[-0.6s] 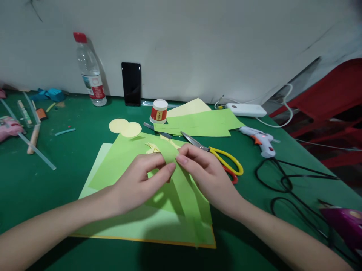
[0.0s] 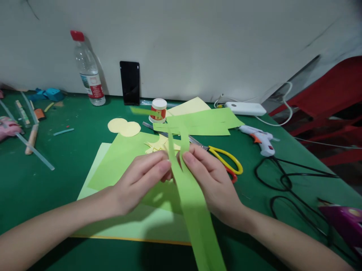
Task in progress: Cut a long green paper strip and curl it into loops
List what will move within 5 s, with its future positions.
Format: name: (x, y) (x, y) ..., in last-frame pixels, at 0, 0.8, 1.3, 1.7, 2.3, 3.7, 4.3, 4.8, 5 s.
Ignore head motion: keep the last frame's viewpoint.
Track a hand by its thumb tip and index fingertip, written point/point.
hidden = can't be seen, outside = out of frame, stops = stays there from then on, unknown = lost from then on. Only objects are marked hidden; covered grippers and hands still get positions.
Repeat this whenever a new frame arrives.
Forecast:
long green paper strip: (182, 175) (169, 170) (171, 173) (171, 164) (174, 161) (169, 158) stops
left hand: (171, 161)/(162, 184) (161, 153)/(154, 174) (164, 156)/(157, 178) (167, 158)/(155, 180) (172, 164)/(155, 181) (166, 163)/(156, 186) (164, 159)/(155, 180) (163, 160)/(158, 181) (159, 156)/(158, 177)
right hand: (180, 153)/(187, 173) (176, 161)/(182, 181) (178, 157)/(182, 172) (176, 159)/(185, 173) (174, 159)/(184, 173) (168, 166)/(186, 184) (165, 173)/(177, 184) (171, 162)/(173, 172) (173, 161)/(178, 172)

